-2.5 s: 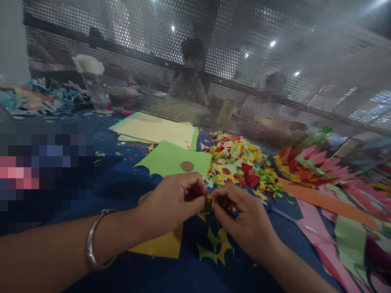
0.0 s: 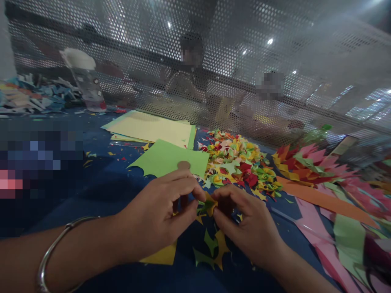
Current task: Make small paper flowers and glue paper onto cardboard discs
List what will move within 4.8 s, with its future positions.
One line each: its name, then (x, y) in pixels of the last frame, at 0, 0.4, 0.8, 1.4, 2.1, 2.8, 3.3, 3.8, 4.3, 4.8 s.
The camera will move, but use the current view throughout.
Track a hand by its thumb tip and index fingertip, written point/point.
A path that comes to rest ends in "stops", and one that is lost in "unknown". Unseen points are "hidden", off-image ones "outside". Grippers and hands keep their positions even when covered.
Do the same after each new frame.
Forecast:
left hand: (196, 203)/(202, 207) (204, 208)/(201, 205) (204, 206)/(201, 204) (198, 194)/(200, 192) (203, 206)/(200, 196) (200, 201)/(197, 192) (194, 200)/(193, 192) (204, 186)/(195, 183) (192, 183)/(197, 167) (199, 187)/(199, 184)

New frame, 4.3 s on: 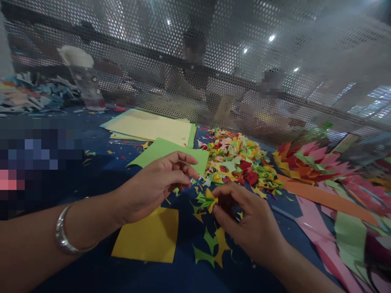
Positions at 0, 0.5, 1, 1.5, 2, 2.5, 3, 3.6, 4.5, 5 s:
left hand: (191, 181)/(196, 165) (198, 185)/(198, 181) (197, 201)/(204, 202) (198, 202)/(202, 201) (198, 202)/(200, 202) (196, 200)/(199, 203) (198, 205)/(201, 204) (198, 207)/(202, 206) (201, 206)/(201, 198) (200, 210)/(200, 201)
right hand: (217, 205)/(214, 201) (218, 205)/(213, 202) (218, 206)/(212, 201) (216, 205)/(212, 202) (215, 205)/(211, 202) (213, 205)/(210, 203) (214, 205)/(211, 204) (212, 208)/(207, 206) (211, 210)/(208, 204) (211, 209)/(206, 210)

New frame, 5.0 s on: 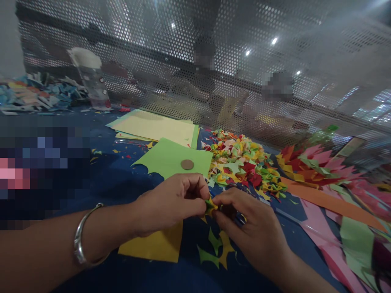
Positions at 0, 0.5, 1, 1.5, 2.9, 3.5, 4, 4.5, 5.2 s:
left hand: (206, 210)/(206, 201) (201, 210)/(202, 208) (205, 209)/(206, 207) (210, 205)/(209, 205) (203, 212)/(204, 211) (205, 212)/(206, 212) (200, 209)/(202, 211) (200, 210)/(203, 212) (201, 214)/(205, 215)
right hand: (216, 209)/(212, 210) (215, 210)/(209, 213) (219, 208)/(214, 209) (223, 205)/(217, 205) (220, 211)/(214, 214) (221, 209)/(214, 213) (220, 209)/(215, 218) (221, 210)/(218, 222) (220, 212)/(216, 220)

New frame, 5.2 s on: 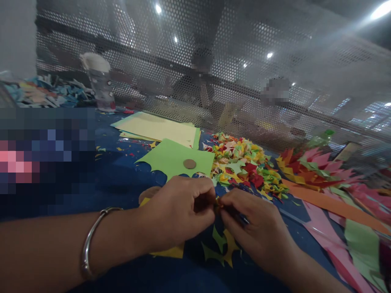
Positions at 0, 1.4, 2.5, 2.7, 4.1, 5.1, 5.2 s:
small yellow and green paper flower: (218, 203) (216, 201) (209, 183) (207, 181) (203, 170) (210, 176) (211, 177)
dark blue hot glue gun: hidden hidden hidden (238, 206) (273, 205) (271, 190) (270, 193)
left hand: (206, 208)/(209, 209) (206, 204)/(207, 205) (207, 187)/(203, 183) (205, 185)/(201, 181) (202, 174)/(196, 173) (211, 178)/(205, 178) (211, 181)/(205, 180)
right hand: (224, 206)/(221, 215) (224, 203)/(219, 206) (227, 208)/(225, 214) (237, 200)/(237, 205) (268, 202)/(283, 216) (269, 198)/(271, 215) (259, 202)/(262, 218)

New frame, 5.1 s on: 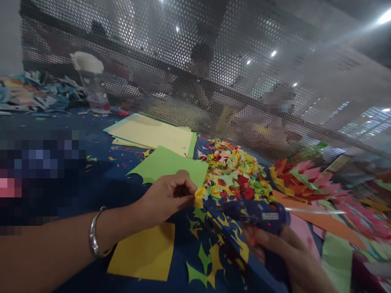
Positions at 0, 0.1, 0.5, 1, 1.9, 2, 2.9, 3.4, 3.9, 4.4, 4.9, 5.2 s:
dark blue hot glue gun: (257, 216) (256, 218) (255, 223) (255, 223) (256, 225) (256, 224) (254, 224) (256, 213) (240, 210) (224, 204) stops
left hand: (200, 200)/(194, 199) (200, 203)/(195, 200) (198, 207)/(196, 204) (198, 207)/(195, 205) (200, 206)/(196, 205) (200, 206)/(196, 205) (198, 207)/(196, 207) (199, 203)/(194, 200) (195, 197)/(190, 194) (196, 198)/(191, 194) (194, 198)/(192, 195) (193, 203)/(193, 202)
right hand: (254, 228)/(254, 242) (245, 228)/(247, 242) (243, 235)/(238, 227) (246, 245)/(241, 229) (241, 232)/(237, 217) (240, 232)/(237, 217) (240, 228)/(233, 217) (244, 219)/(257, 248) (238, 210)/(250, 239) (219, 233)/(218, 234) (209, 226)/(206, 233) (221, 214)/(218, 217)

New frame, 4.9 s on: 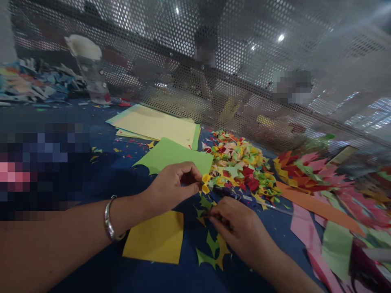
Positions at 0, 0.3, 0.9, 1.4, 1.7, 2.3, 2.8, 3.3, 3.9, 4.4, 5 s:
small yellow and green paper flower: (205, 183) (208, 190) (211, 197) (212, 199) (211, 199) (211, 197) (205, 179) (205, 180) (205, 182) (208, 190) (210, 192)
left hand: (202, 188)/(199, 186) (200, 193)/(201, 192) (201, 198)/(202, 201) (202, 201)/(203, 201) (202, 202)/(202, 202) (205, 201)/(202, 199) (202, 184)/(197, 182) (201, 185)/(197, 183) (200, 186)/(197, 185) (202, 194)/(201, 192) (204, 196)/(201, 196)
right hand: (216, 214)/(213, 221) (229, 203)/(225, 206) (226, 206)/(221, 209) (224, 206)/(219, 210) (224, 206)/(219, 210) (224, 206)/(220, 203) (226, 201)/(221, 201) (219, 200)/(213, 202) (220, 194)/(216, 197) (223, 198)/(221, 201) (220, 200)/(217, 200)

